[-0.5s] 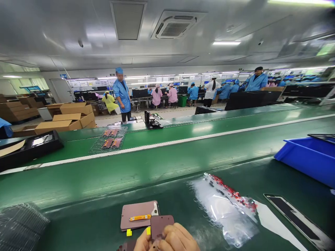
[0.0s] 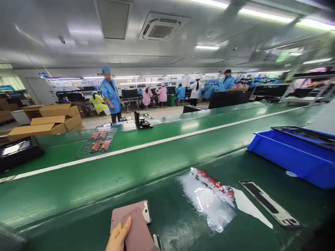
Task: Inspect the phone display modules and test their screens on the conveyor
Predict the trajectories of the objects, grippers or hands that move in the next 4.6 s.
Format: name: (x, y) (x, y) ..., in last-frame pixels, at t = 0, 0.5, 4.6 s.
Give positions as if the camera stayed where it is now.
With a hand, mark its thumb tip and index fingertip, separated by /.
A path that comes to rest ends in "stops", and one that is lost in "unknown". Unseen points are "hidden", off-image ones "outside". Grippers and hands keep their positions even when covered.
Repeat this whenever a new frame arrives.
stack of pinkish-brown display modules: (138, 234) (133, 231) outside
left hand: (135, 218)/(137, 220) (121, 217)/(122, 212) unknown

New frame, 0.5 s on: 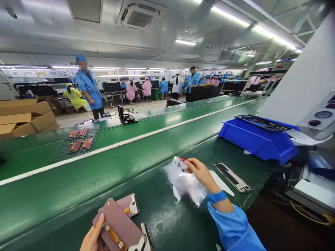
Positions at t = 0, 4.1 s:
stack of pinkish-brown display modules: (120, 229) outside

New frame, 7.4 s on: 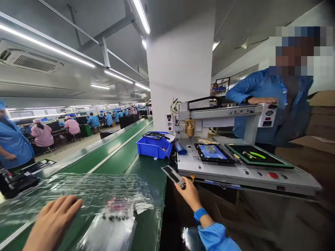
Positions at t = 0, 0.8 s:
black and silver phone frame: (173, 176) (218, 186)
right hand: (177, 183)/(180, 178) (230, 207)/(235, 196)

